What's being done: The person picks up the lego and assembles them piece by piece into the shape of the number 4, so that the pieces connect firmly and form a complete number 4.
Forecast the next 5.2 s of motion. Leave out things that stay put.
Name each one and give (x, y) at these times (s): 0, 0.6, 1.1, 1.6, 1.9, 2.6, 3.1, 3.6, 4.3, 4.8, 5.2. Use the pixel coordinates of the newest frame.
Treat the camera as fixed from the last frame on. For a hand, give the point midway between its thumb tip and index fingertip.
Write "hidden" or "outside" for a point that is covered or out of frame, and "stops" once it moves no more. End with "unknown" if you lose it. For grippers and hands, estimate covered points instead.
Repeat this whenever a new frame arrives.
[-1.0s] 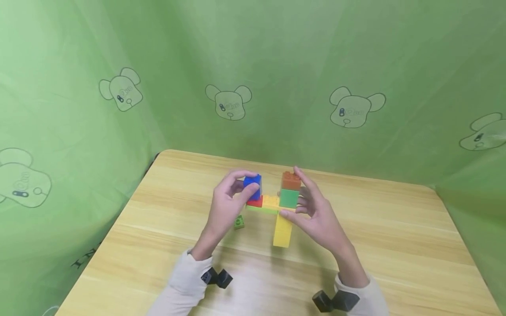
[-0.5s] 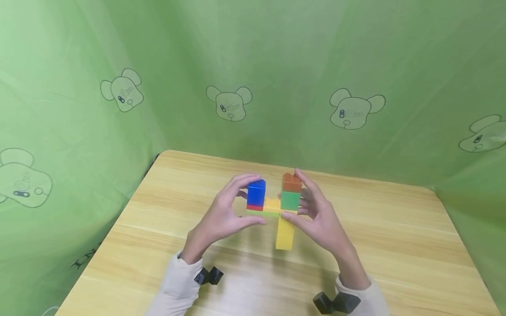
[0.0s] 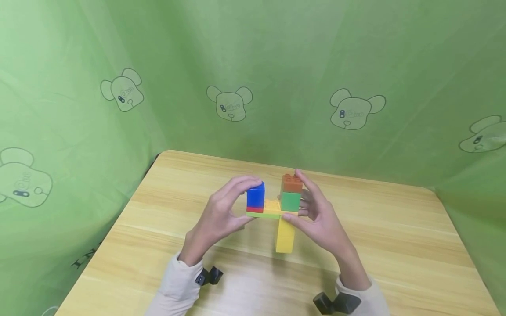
small lime green lego brick: (240, 222) (240, 222) (240, 222) (240, 222) (240, 222) (239, 220) (239, 218) (239, 199) (242, 179) (252, 182) (256, 185)
left hand: (270, 199) (273, 201) (268, 192) (262, 201) (260, 216) (256, 225) (259, 218) (260, 196) (252, 175) (267, 180) (277, 196)

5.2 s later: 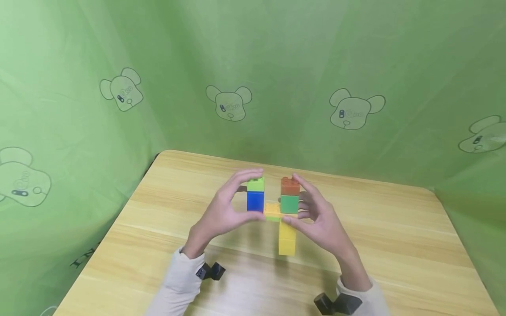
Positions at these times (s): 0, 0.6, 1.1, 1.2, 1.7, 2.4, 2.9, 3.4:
multicolored lego assembly: (282, 218) (282, 219) (282, 218) (282, 217) (281, 217) (278, 222) (275, 228) (275, 230)
blue lego brick: (255, 201) (256, 204) (255, 202) (256, 201) (257, 201) (257, 208) (257, 214) (257, 216)
small lime green lego brick: (255, 184) (256, 188) (256, 186) (257, 185) (258, 185) (258, 197) (258, 205) (258, 207)
left hand: (276, 195) (274, 200) (274, 198) (274, 197) (271, 198) (270, 207) (271, 214) (271, 216)
right hand: (302, 197) (302, 197) (302, 196) (302, 196) (300, 205) (293, 213) (291, 219) (291, 222)

